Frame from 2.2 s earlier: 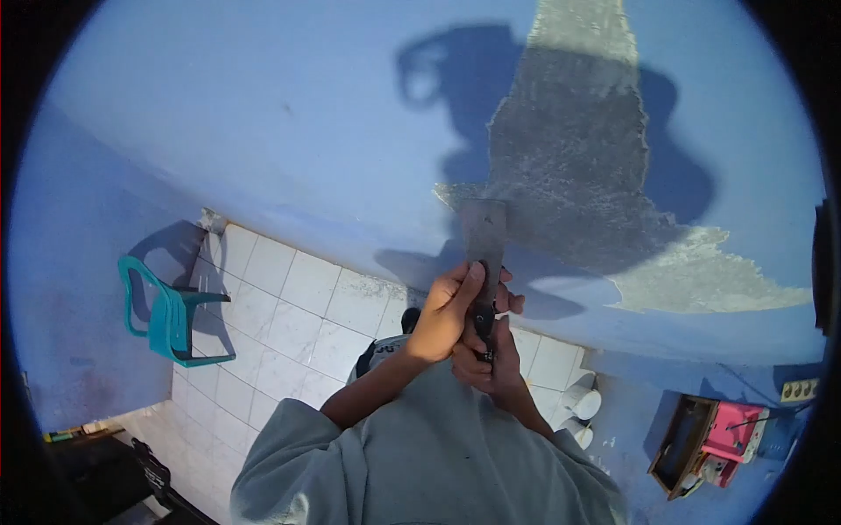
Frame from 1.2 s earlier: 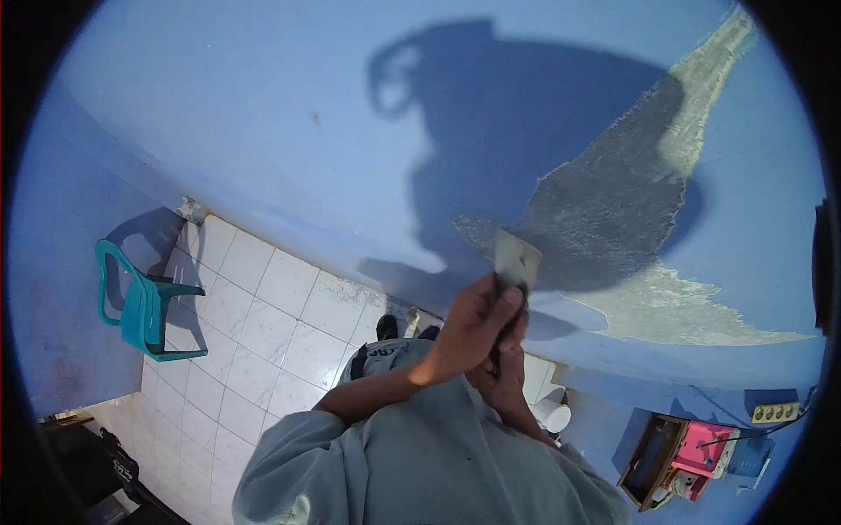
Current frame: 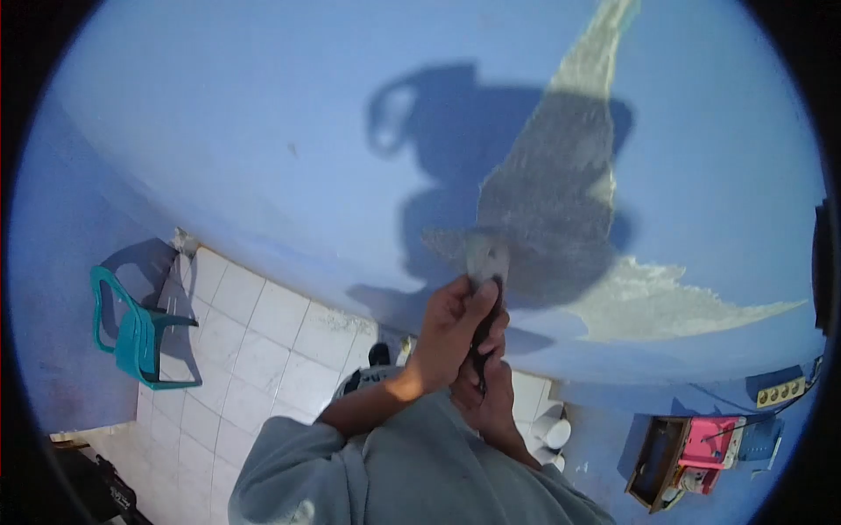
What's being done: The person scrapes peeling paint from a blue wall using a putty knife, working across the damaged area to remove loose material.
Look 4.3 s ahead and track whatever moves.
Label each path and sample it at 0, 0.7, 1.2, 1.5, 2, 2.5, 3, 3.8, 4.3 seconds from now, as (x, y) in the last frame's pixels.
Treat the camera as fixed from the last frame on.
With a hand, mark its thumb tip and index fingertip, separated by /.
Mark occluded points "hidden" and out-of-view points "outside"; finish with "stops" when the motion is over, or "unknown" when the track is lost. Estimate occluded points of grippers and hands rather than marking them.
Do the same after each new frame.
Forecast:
putty knife with black handle: (489, 291) (485, 291) (441, 262) (491, 314) (510, 329) (462, 291) (480, 287) (494, 322) (443, 280)
left hand: (491, 282)/(499, 303) (482, 280)/(494, 300) (443, 252)/(456, 273) (489, 298)/(495, 318) (514, 325)/(518, 337) (459, 275)/(473, 300) (481, 273)/(490, 297) (491, 313)/(500, 328) (444, 268)/(459, 284)
right hand: (504, 358)/(472, 376) (499, 350)/(470, 365) (473, 335)/(441, 354) (501, 366)/(473, 392) (514, 384)/(488, 402) (481, 351)/(458, 384) (504, 346)/(473, 379) (507, 368)/(480, 396) (471, 341)/(443, 378)

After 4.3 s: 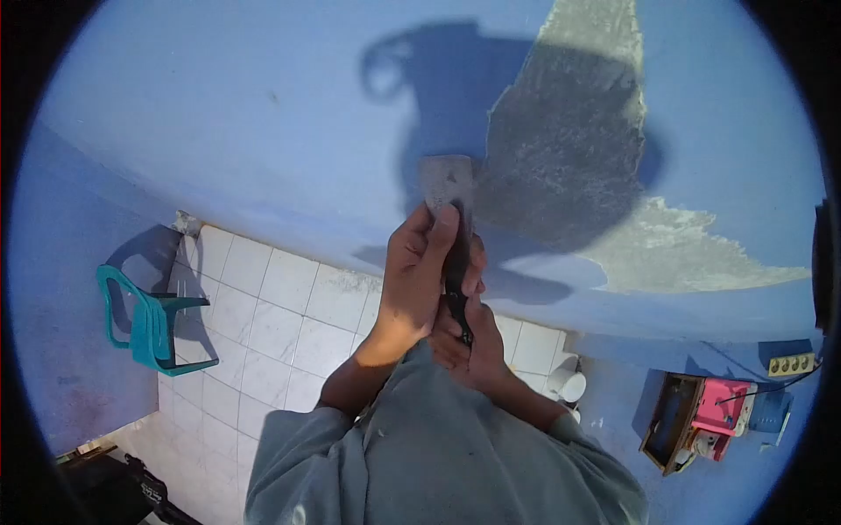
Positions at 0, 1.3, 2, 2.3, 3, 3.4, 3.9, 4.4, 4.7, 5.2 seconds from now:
putty knife with black handle: (452, 226) (518, 272) (507, 294) (486, 229) (475, 233) (503, 269) (486, 246) (502, 255) (475, 228) (521, 269)
left hand: (452, 212)/(470, 230) (510, 250)/(525, 280) (503, 284)/(517, 301) (488, 210)/(502, 232) (469, 218)/(482, 242) (504, 253)/(512, 270) (482, 234)/(496, 256) (496, 242)/(508, 264) (475, 209)/(488, 234) (523, 257)/(532, 267)
right hand: (487, 294)/(458, 335) (528, 326)/(498, 361) (526, 351)/(493, 379) (514, 293)/(480, 324) (499, 307)/(470, 339) (520, 315)/(490, 348) (509, 308)/(479, 343) (523, 320)/(492, 353) (506, 289)/(474, 329) (531, 327)/(494, 356)

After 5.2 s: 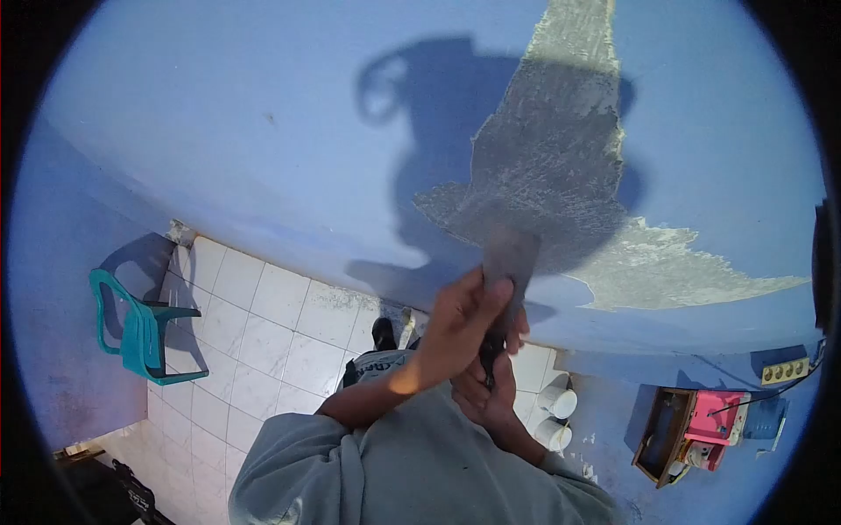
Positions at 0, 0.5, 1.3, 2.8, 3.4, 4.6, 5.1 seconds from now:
putty knife with black handle: (505, 289) (503, 290) (465, 194) (464, 254) (441, 217) (395, 181) (474, 263)
left hand: (506, 277)/(515, 286) (504, 283)/(513, 294) (465, 177)/(483, 209) (455, 235)/(467, 258) (436, 208)/(453, 219) (373, 157)/(410, 190) (473, 251)/(485, 271)
right hand: (515, 344)/(479, 373) (512, 344)/(477, 371) (507, 277)/(468, 326) (485, 315)/(456, 346) (478, 289)/(438, 327) (432, 265)/(422, 312) (497, 316)/(481, 355)

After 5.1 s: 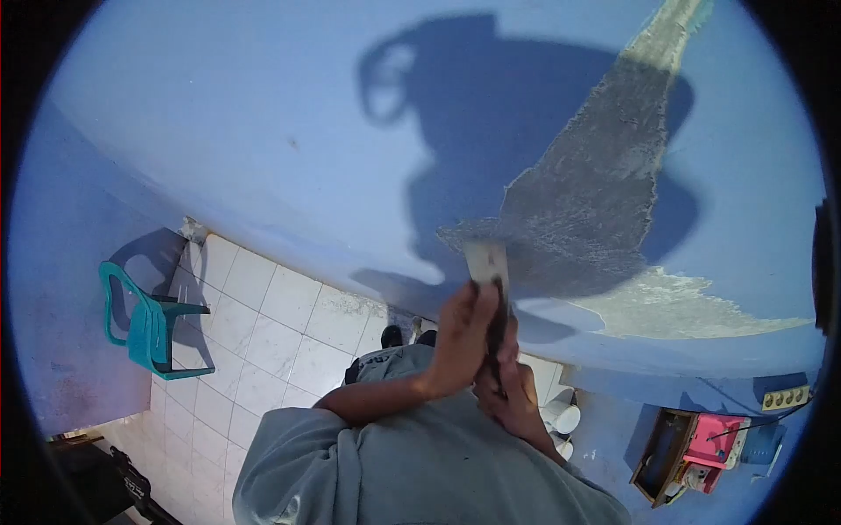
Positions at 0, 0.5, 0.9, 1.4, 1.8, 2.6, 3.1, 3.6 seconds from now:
putty knife with black handle: (494, 297) (502, 324) (483, 290) (454, 252) (465, 285) (494, 328) (441, 267) (464, 265)
left hand: (495, 287)/(505, 306) (500, 315)/(509, 331) (481, 281)/(494, 304) (450, 243)/(465, 268) (461, 274)/(470, 288) (493, 321)/(498, 332) (435, 253)/(450, 272) (462, 255)/(474, 273)
right hand: (512, 349)/(494, 384) (512, 374)/(492, 404) (496, 353)/(475, 384) (483, 323)/(458, 355) (485, 340)/(461, 374) (508, 375)/(484, 399) (469, 334)/(446, 368) (496, 328)/(471, 361)

